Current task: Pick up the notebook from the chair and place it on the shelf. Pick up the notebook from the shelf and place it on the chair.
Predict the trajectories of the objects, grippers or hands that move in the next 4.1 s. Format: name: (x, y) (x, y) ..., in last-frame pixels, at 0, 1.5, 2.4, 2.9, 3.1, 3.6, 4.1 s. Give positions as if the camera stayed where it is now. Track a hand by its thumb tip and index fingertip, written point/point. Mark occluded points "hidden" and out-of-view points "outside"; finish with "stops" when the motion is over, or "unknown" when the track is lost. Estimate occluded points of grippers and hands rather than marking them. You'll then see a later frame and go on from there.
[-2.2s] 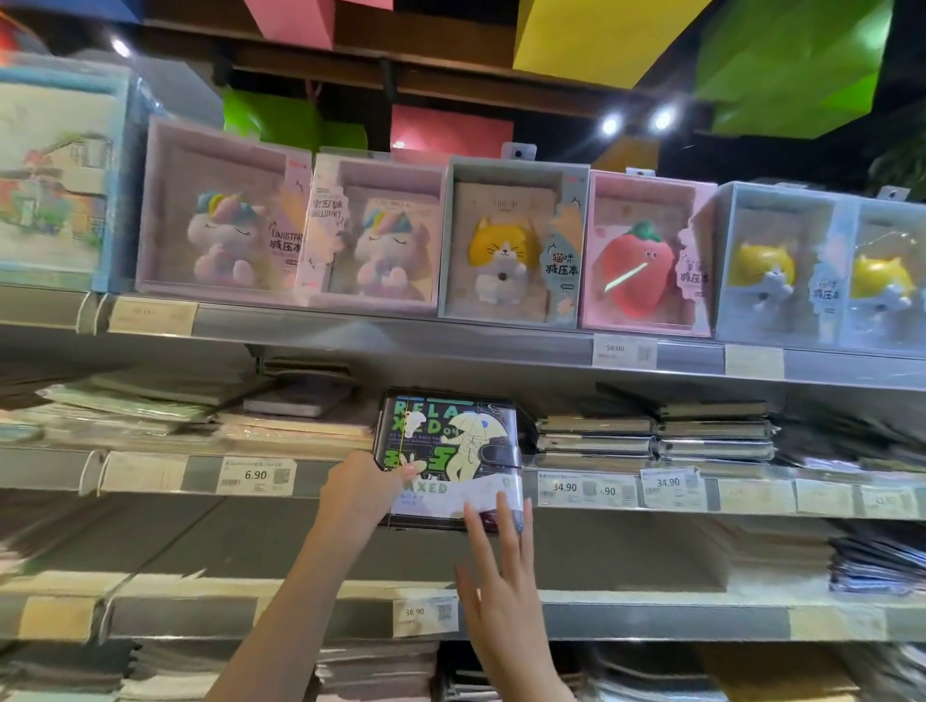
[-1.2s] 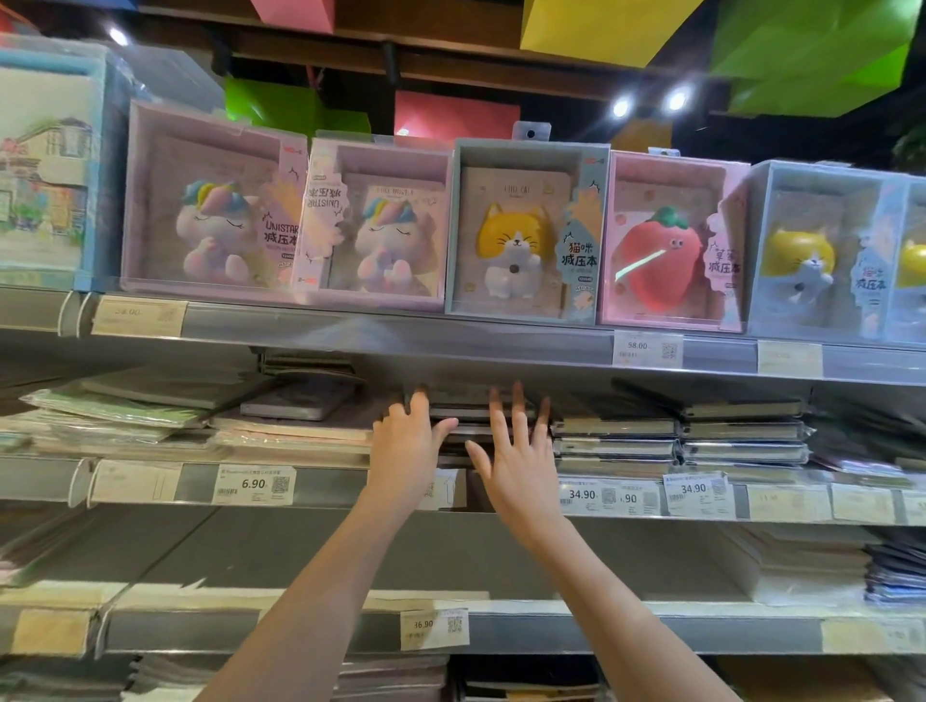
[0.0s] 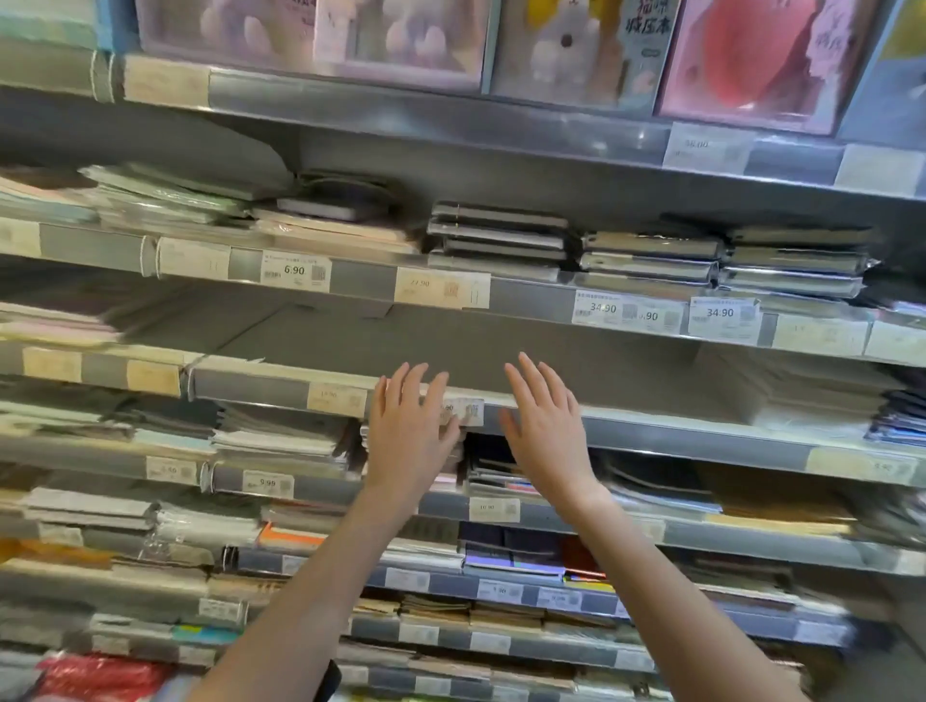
black notebook pack with green lettering: hidden outside outside outside outside (445, 545) (471, 351)
left hand: (454, 418)/(438, 379) outside outside outside outside (414, 560)/(397, 555) (428, 348)/(401, 351)
right hand: (503, 408)/(511, 366) outside outside outside (431, 691)/(444, 645) (477, 511)/(497, 460) (512, 304)/(550, 251)

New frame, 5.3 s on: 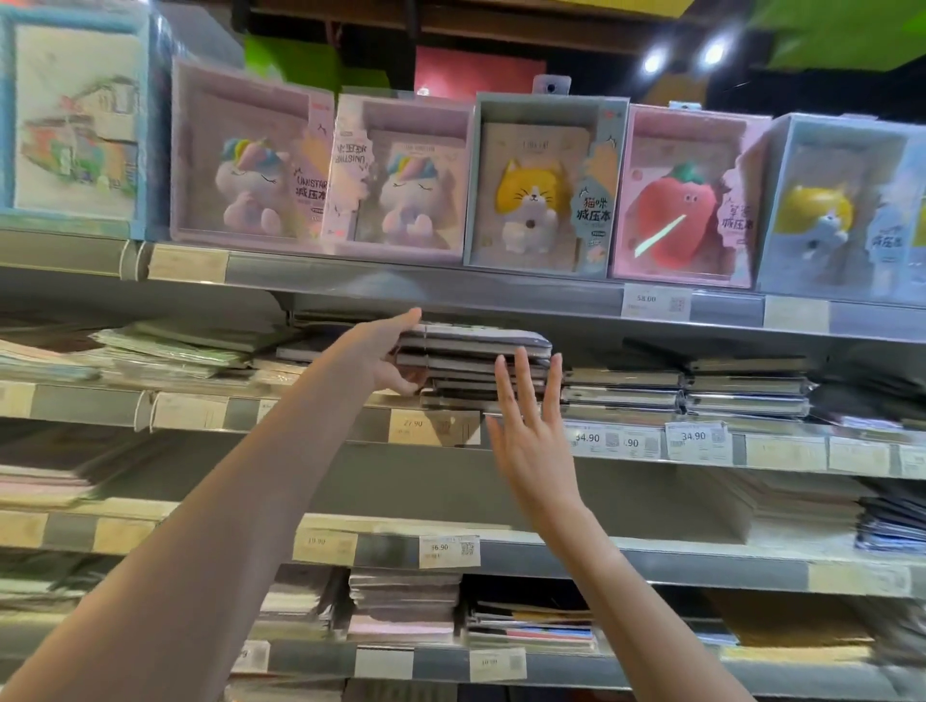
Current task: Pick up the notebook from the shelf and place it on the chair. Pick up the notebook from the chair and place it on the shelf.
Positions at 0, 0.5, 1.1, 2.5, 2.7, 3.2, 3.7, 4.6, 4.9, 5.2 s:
left hand: (428, 318)/(421, 335) (443, 329)/(403, 318) (456, 331)/(426, 313) (445, 376)/(425, 360) (452, 393)/(429, 382) (456, 397)/(425, 380) (462, 400)/(427, 400) (467, 395)/(427, 384) (457, 397)/(425, 400) (454, 384)/(439, 406)
right hand: (490, 409)/(509, 354) (494, 392)/(507, 342) (500, 385)/(518, 338) (539, 410)/(539, 403) (525, 418)/(536, 402) (521, 412)/(536, 408) (532, 417)/(537, 399) (536, 418)/(535, 385) (531, 419)/(538, 393) (539, 412)/(541, 390)

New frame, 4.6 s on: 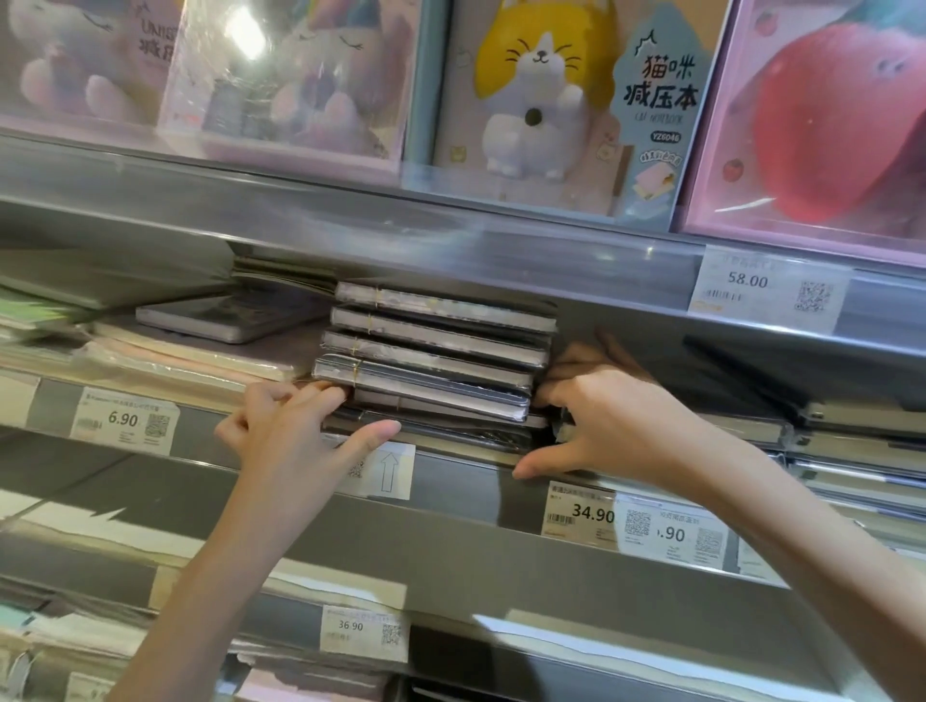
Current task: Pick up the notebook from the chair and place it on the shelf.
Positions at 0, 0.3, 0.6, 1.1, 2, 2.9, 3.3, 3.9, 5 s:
black notebook pack with green lettering: (427, 372) (419, 376) (414, 382) (415, 380) (449, 378) (446, 380) (446, 384) (449, 380) (455, 382)
black notebook pack with green lettering: (443, 320) (437, 322) (432, 327) (433, 325) (466, 324) (458, 323) (460, 328) (458, 326) (449, 324)
left hand: (398, 415)/(350, 386) (387, 415)/(336, 413) (362, 402)/(343, 431) (369, 404)/(278, 357) (366, 391)/(349, 356) (391, 350)/(363, 335) (389, 361)/(335, 315) (388, 344)/(381, 337) (401, 357)/(329, 296)
right hand: (507, 470)/(524, 404) (500, 468)/(526, 419) (514, 460)/(528, 418) (541, 456)/(509, 408) (549, 479)/(541, 424) (525, 419)/(559, 374) (525, 423)/(563, 376) (503, 403)/(573, 345) (515, 397)/(580, 326)

